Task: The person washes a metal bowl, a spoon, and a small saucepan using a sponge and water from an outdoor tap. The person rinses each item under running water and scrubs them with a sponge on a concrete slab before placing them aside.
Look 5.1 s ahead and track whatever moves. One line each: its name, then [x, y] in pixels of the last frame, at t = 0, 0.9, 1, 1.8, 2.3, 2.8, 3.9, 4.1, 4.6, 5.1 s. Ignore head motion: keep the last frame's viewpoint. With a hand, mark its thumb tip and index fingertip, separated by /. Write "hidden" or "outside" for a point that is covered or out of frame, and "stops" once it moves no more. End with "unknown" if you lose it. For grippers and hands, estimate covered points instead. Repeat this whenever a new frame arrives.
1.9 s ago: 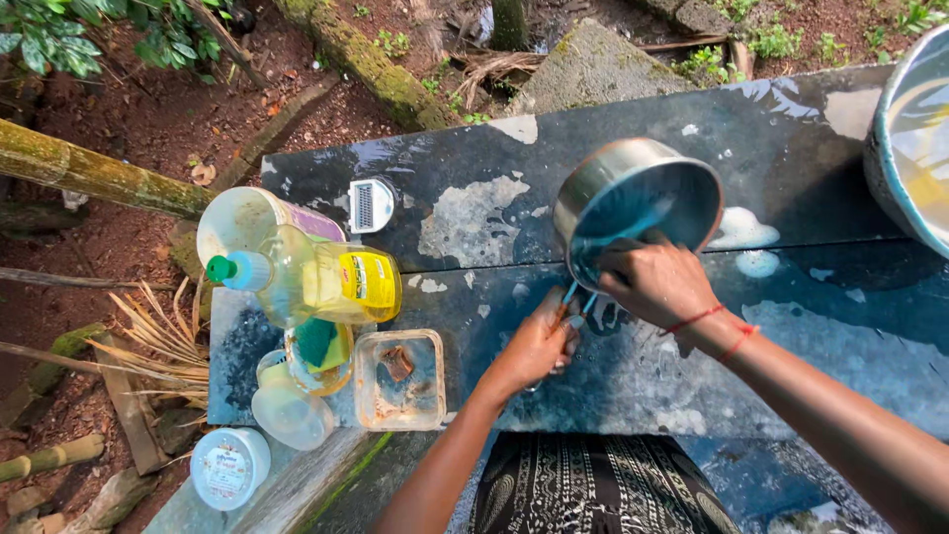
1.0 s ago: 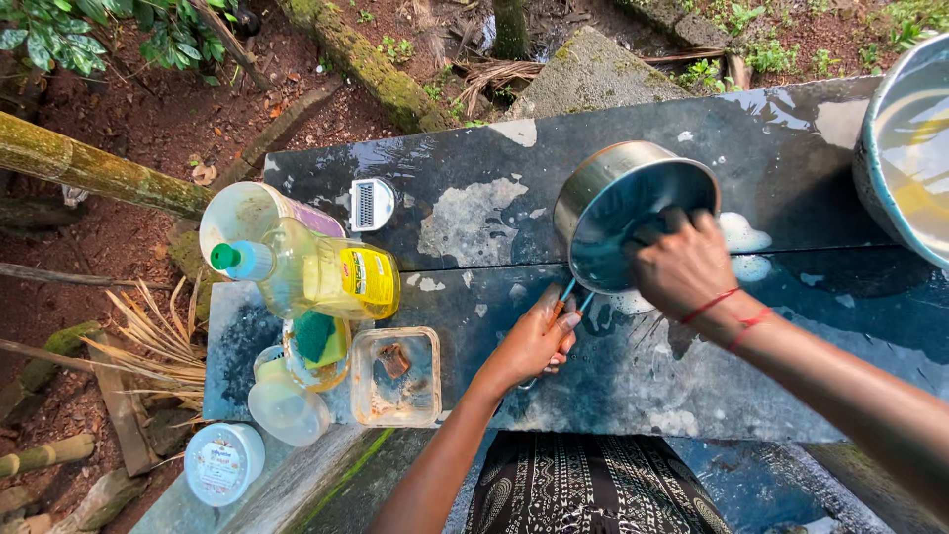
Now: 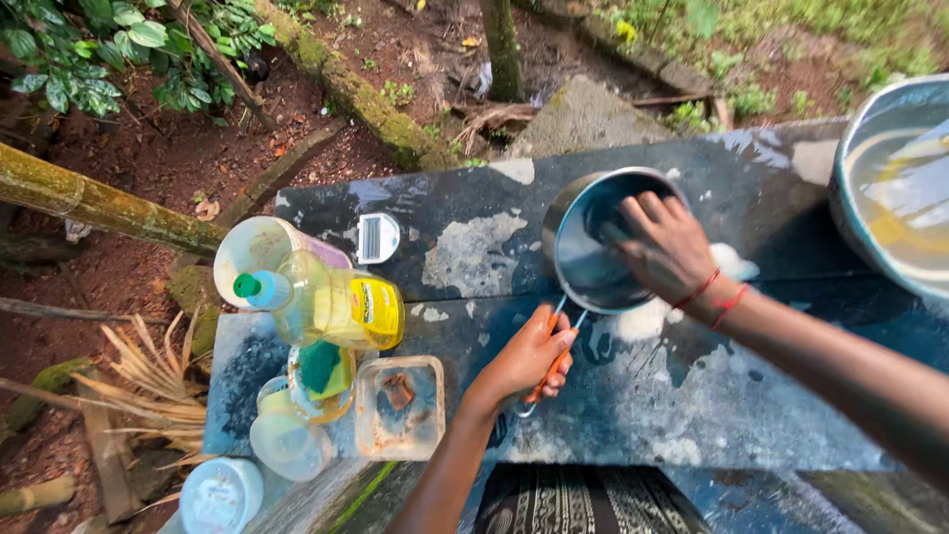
steel saucepan with orange handle: [615, 240] [585, 219] [581, 220] [603, 231] [579, 234] [553, 263] [534, 261] [542, 252] [535, 258] [544, 263]
grey-green scrubbing pad: [620, 223] [587, 225] [548, 244] [607, 281] [585, 258] [564, 236] [552, 212] [546, 219] [532, 235] [542, 246]
left hand: [576, 332]/[565, 335] [555, 312]/[546, 313] [554, 313]/[544, 314] [468, 251]/[523, 267] [610, 193]/[609, 151] [579, 171]/[576, 141] [559, 156]/[551, 131] [548, 163]/[542, 149] [533, 162]/[531, 154] [570, 160]/[559, 133]
right hand: [617, 255]/[606, 233] [585, 261]/[585, 260] [572, 265]/[562, 263] [591, 282]/[584, 279] [537, 296]/[538, 259] [564, 284]/[551, 269] [562, 262]/[545, 243] [513, 300]/[503, 288] [518, 284]/[518, 259] [577, 259]/[551, 240]

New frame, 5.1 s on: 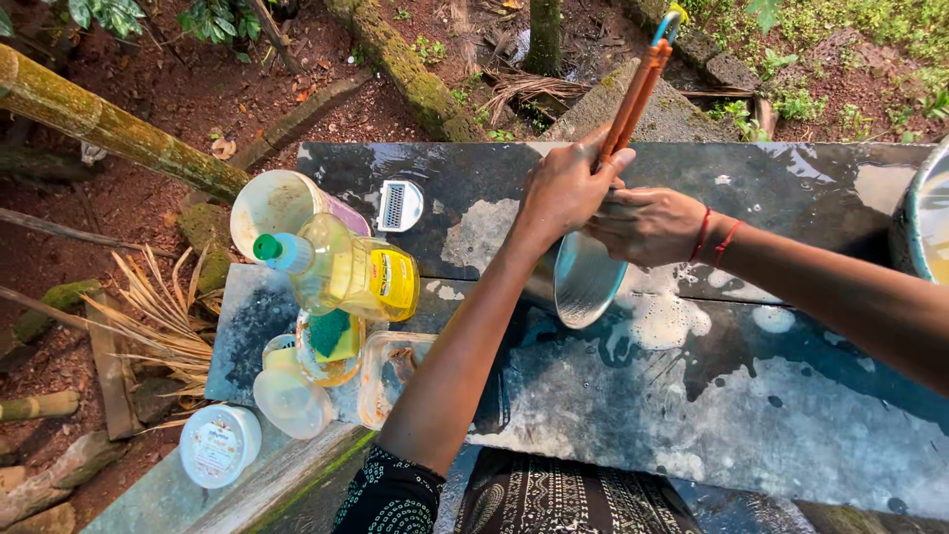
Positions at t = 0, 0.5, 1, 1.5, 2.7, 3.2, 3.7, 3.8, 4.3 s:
steel saucepan with orange handle: [578, 260] [586, 259] [595, 257] [673, 253] [708, 229] [712, 214] [711, 213] [703, 212] [695, 211]
grey-green scrubbing pad: [578, 240] [589, 255] [611, 283] [791, 330] hidden hidden hidden hidden hidden
left hand: [626, 153]/[616, 121] [626, 156]/[615, 134] [555, 173]/[560, 181] [585, 310]/[562, 284] [624, 326]/[616, 317] [631, 313]/[620, 307] stops
right hand: [613, 258]/[587, 235] [592, 291]/[584, 275] [656, 255]/[633, 244] [877, 313]/[812, 273] [702, 173]/[715, 153] [679, 197]/[705, 148] [675, 213]/[711, 153] [692, 141]/[715, 142] [674, 180]/[701, 146]

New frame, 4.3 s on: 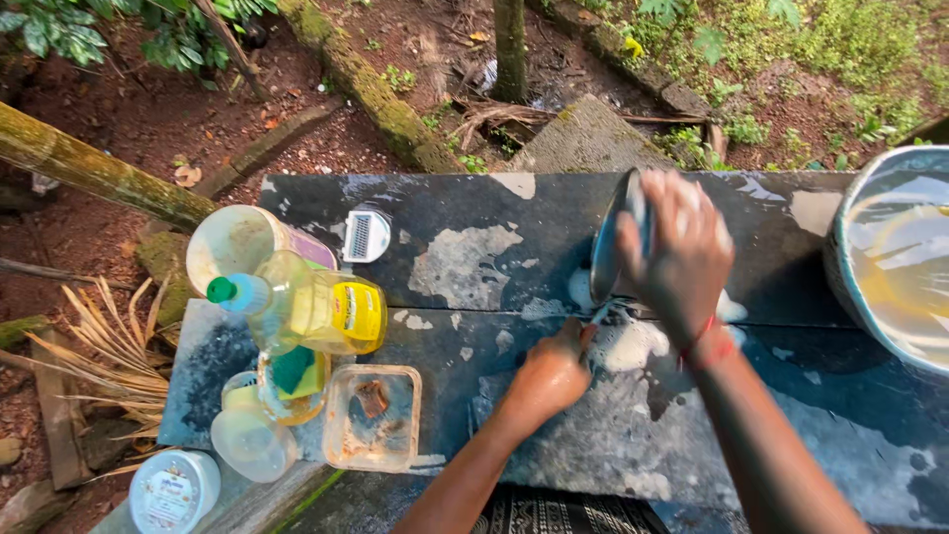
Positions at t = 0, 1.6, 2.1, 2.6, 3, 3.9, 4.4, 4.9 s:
steel saucepan with orange handle: [645, 240] [658, 280] [652, 278] [645, 276] [645, 270] [648, 265] [602, 224] [621, 241]
grey-green scrubbing pad: hidden hidden hidden hidden hidden hidden [687, 244] [668, 262]
left hand: [588, 341]/[579, 334] [652, 239]/[651, 243] unknown

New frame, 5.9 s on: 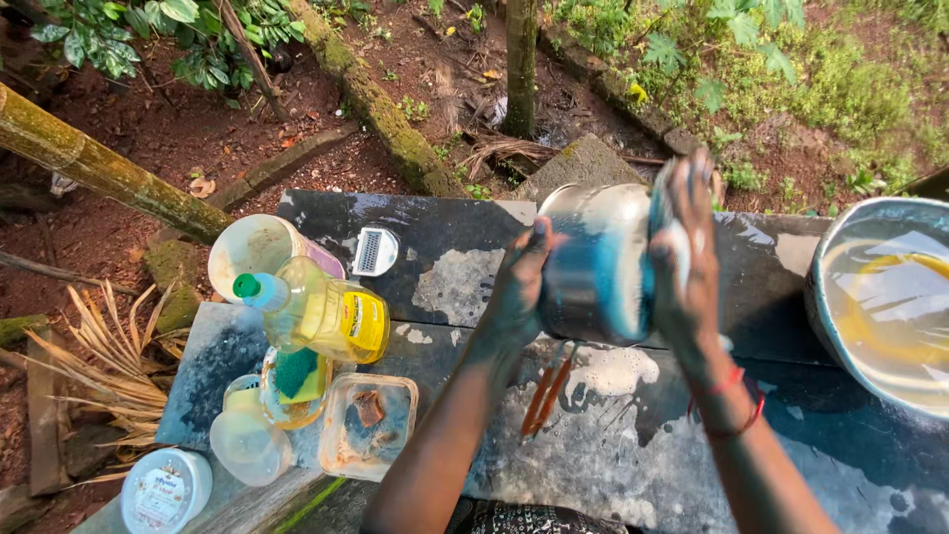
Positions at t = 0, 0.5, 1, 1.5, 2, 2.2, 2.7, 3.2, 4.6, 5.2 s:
steel saucepan with orange handle: [596, 266] [596, 263] [595, 250] [603, 262] [629, 278] [610, 265] [617, 267] [615, 283] [623, 303] [710, 306]
grey-green scrubbing pad: [661, 215] [641, 293] [631, 275] [650, 179] [684, 202] [676, 316] [628, 279] [580, 356] [702, 273] hidden
left hand: [535, 223]/[577, 235] [534, 214]/[575, 234] [538, 212]/[573, 229] [554, 216]/[589, 234] [560, 232]/[608, 268] [517, 220]/[582, 243] [522, 238]/[591, 245] [569, 260]/[613, 297] [671, 367]/[651, 332] [735, 441]/[703, 394]
right hand: [656, 249]/[671, 174] [619, 327]/[658, 228] [612, 318]/[650, 215] [658, 244]/[667, 156] [711, 204]/[683, 167] [713, 278]/[681, 257] [631, 327]/[644, 269] [577, 345]/[588, 294] [708, 243]/[702, 224] [704, 331]/[678, 323]

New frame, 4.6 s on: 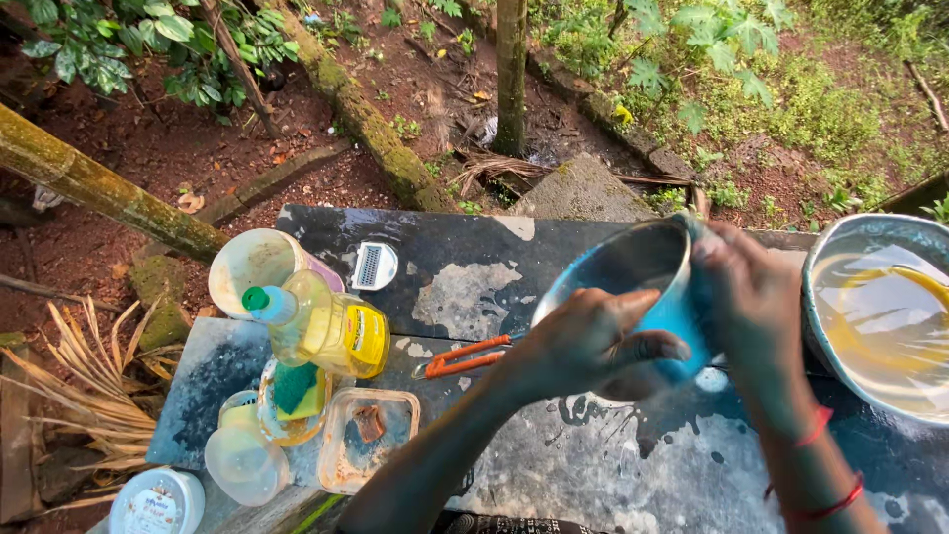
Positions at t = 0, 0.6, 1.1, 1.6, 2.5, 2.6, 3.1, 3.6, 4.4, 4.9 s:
steel saucepan with orange handle: [630, 304] [713, 305] [647, 284] [631, 277] [672, 260] [675, 271] [617, 284] [631, 274] [624, 274] [623, 270]
grey-green scrubbing pad: [703, 274] hidden hidden [732, 305] [670, 299] [663, 307] hidden hidden [615, 300] [606, 301]
left hand: [681, 364]/[656, 333] [743, 435]/[709, 391] [691, 364]/[671, 343] [642, 343]/[650, 319] [607, 266]/[586, 237] [620, 247]/[612, 237] [645, 241]/[640, 225] [670, 231]/[663, 217] [655, 213]/[648, 209] [666, 208]/[653, 208]
right hand: [708, 245]/[701, 228] [701, 333]/[676, 326] [692, 314]/[663, 315] [785, 272]/[768, 268] [685, 272]/[669, 279] [683, 283]/[667, 289] [606, 280]/[608, 266] [609, 316]/[596, 309] [651, 293]/[658, 284] [599, 306]/[593, 294]

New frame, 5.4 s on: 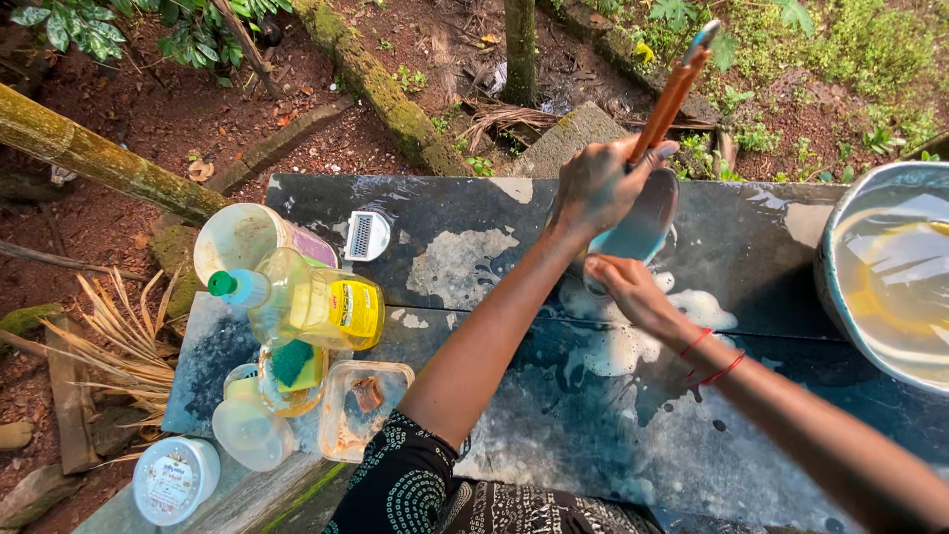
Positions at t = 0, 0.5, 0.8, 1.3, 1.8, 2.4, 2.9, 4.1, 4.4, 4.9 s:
steel saucepan with orange handle: [626, 230] [623, 229] [622, 231] [617, 216] [564, 223] [558, 241] [561, 245] [584, 211] [558, 237] [566, 241]
grey-green scrubbing pad: [597, 267] [589, 263] [596, 260] [609, 255] hidden hidden [570, 236] hidden hidden hidden
left hand: [668, 152]/[661, 148] [651, 143]/[644, 148] [669, 145]/[660, 145] [676, 128]/[656, 136] [557, 187]/[584, 161] [561, 195]/[592, 181] [563, 191]/[596, 181] [546, 196]/[544, 151] [530, 197]/[560, 170] [582, 182]/[578, 175]
right hand: [594, 269]/[593, 270] [579, 262]/[575, 266] [630, 233]/[617, 218] [606, 285]/[601, 249] [526, 253]/[519, 229] [527, 294]/[530, 285] [560, 267]/[557, 253] [529, 255]/[542, 221] [529, 271]/[520, 268] [531, 286]/[528, 275]

